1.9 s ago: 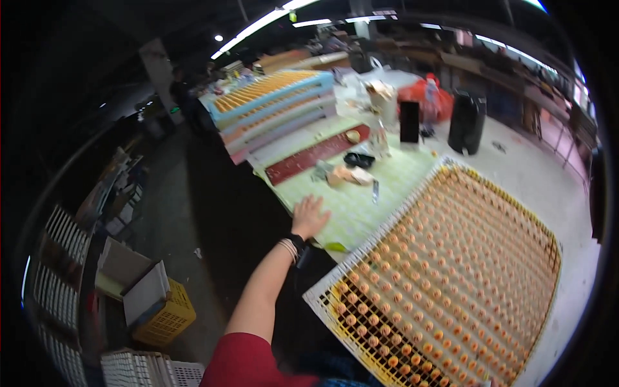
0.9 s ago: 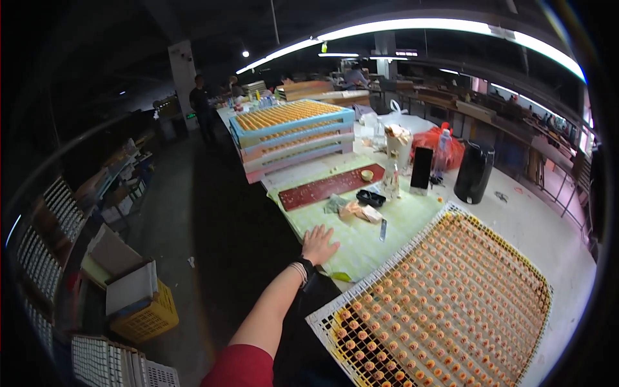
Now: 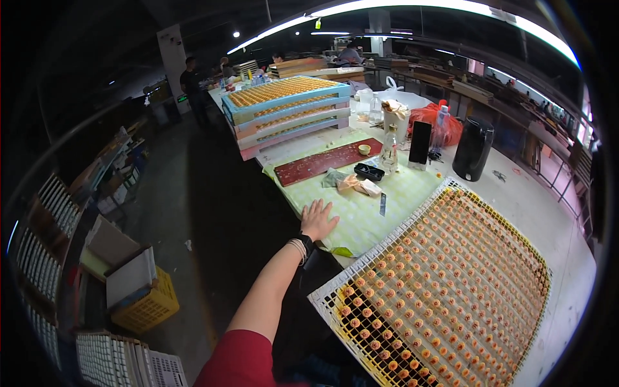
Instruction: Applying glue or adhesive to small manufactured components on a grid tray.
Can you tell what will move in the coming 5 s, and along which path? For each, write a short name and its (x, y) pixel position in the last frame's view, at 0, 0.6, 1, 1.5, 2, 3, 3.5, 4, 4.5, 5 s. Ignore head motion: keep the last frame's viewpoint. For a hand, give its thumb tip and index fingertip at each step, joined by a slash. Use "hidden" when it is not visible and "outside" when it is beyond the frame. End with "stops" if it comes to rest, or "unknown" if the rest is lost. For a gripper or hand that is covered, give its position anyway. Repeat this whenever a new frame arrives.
white glue bottle: hidden hidden hidden hidden hidden hidden outside outside outside (429, 385)
yellow and white grid tray of orange components: (455, 283) (487, 293) (488, 290) (471, 289) (457, 291) (465, 290) stops
crumpled orange-stained tissue: (349, 183) (349, 183) (349, 183) (349, 183) (349, 183) (345, 178) (368, 350) (370, 369) (351, 195) (350, 202)
left hand: (340, 220)/(332, 203) (308, 270)/(333, 266) (309, 276)/(330, 267) (318, 271)/(335, 260) (323, 274)/(338, 264) (339, 179)/(336, 174) (359, 335)/(377, 334) (366, 357)/(375, 358) (352, 196)/(351, 195) (351, 204)/(353, 205)

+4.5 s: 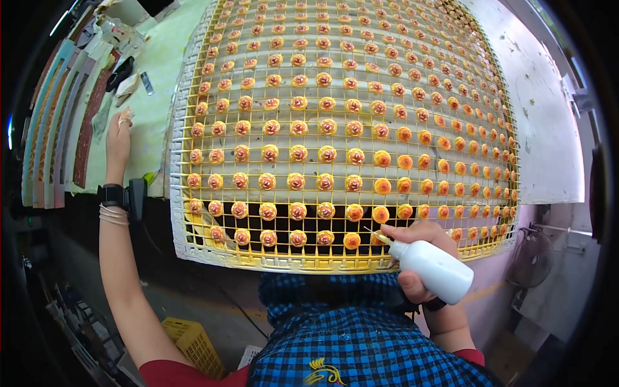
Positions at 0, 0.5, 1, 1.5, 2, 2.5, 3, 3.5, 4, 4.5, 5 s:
white glue bottle: (435, 270) (427, 262) (425, 260) (424, 259) (423, 259) (424, 260) (428, 258) stops
right hand: (397, 278)/(402, 232) (385, 267)/(393, 231) (384, 262)/(391, 228) (381, 261)/(390, 227) (381, 259)/(391, 226) (381, 261)/(391, 229) (389, 257)/(396, 227) (387, 255)/(395, 223) stops

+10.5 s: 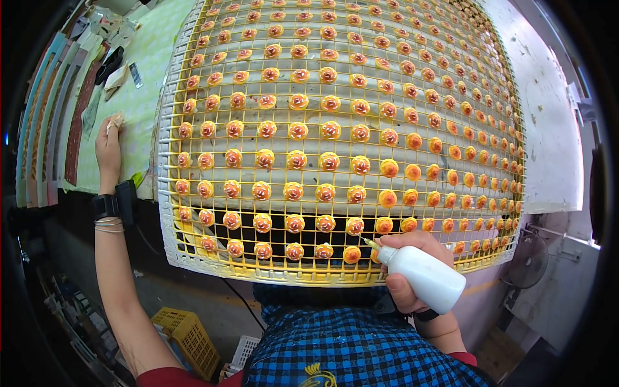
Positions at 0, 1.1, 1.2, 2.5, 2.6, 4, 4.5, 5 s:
white glue bottle: (426, 278) (413, 300) (413, 300) (414, 300) (414, 299) (420, 300) (424, 298) (425, 297)
right hand: (381, 279)/(392, 241) (372, 301)/(381, 266) (372, 300)/(382, 265) (372, 302)/(381, 270) (372, 302)/(382, 270) (381, 302)/(390, 268) (384, 299)/(394, 268) (385, 297)/(394, 266)

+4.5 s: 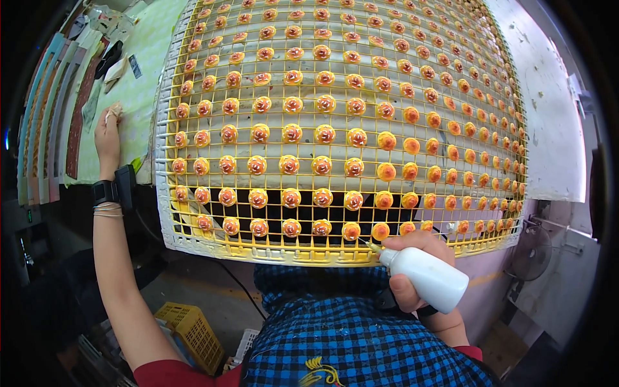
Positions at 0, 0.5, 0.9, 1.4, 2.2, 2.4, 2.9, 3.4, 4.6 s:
right hand: (386, 278)/(395, 245) (387, 276)/(395, 243) (387, 272)/(396, 235) (386, 269)/(394, 235) (375, 270)/(386, 233) (377, 267)/(387, 233) (384, 272)/(389, 236) (379, 276)/(388, 235) (384, 276)/(391, 237)

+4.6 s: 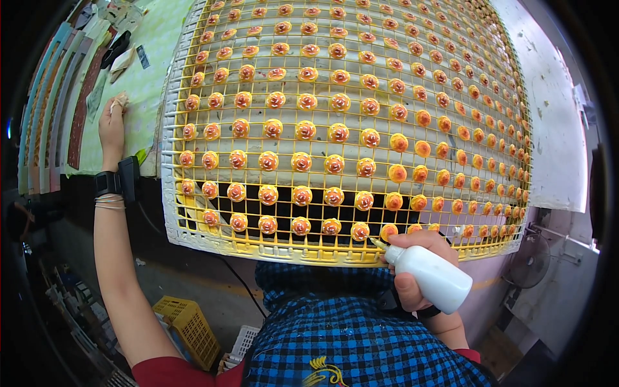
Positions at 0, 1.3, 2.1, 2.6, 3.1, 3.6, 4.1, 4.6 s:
white glue bottle: (432, 278) (433, 275) (449, 283) (521, 219) (474, 177) (472, 184) (468, 186) (466, 185)
crumpled orange-stained tissue: (120, 101) (118, 101) (120, 100) (112, 128) (113, 123) (111, 120) stops
left hand: (122, 102)/(130, 96) (121, 102)/(128, 94) (122, 100)/(129, 96) (116, 128)/(119, 122) (115, 124)/(116, 118) (112, 121)/(112, 117) stops
right hand: (392, 277)/(399, 238) (389, 274)/(399, 235) (413, 283)/(419, 239) (506, 223)/(487, 175) (433, 177)/(437, 152) (431, 184)/(432, 158) (425, 185)/(430, 154) (423, 184)/(430, 151)

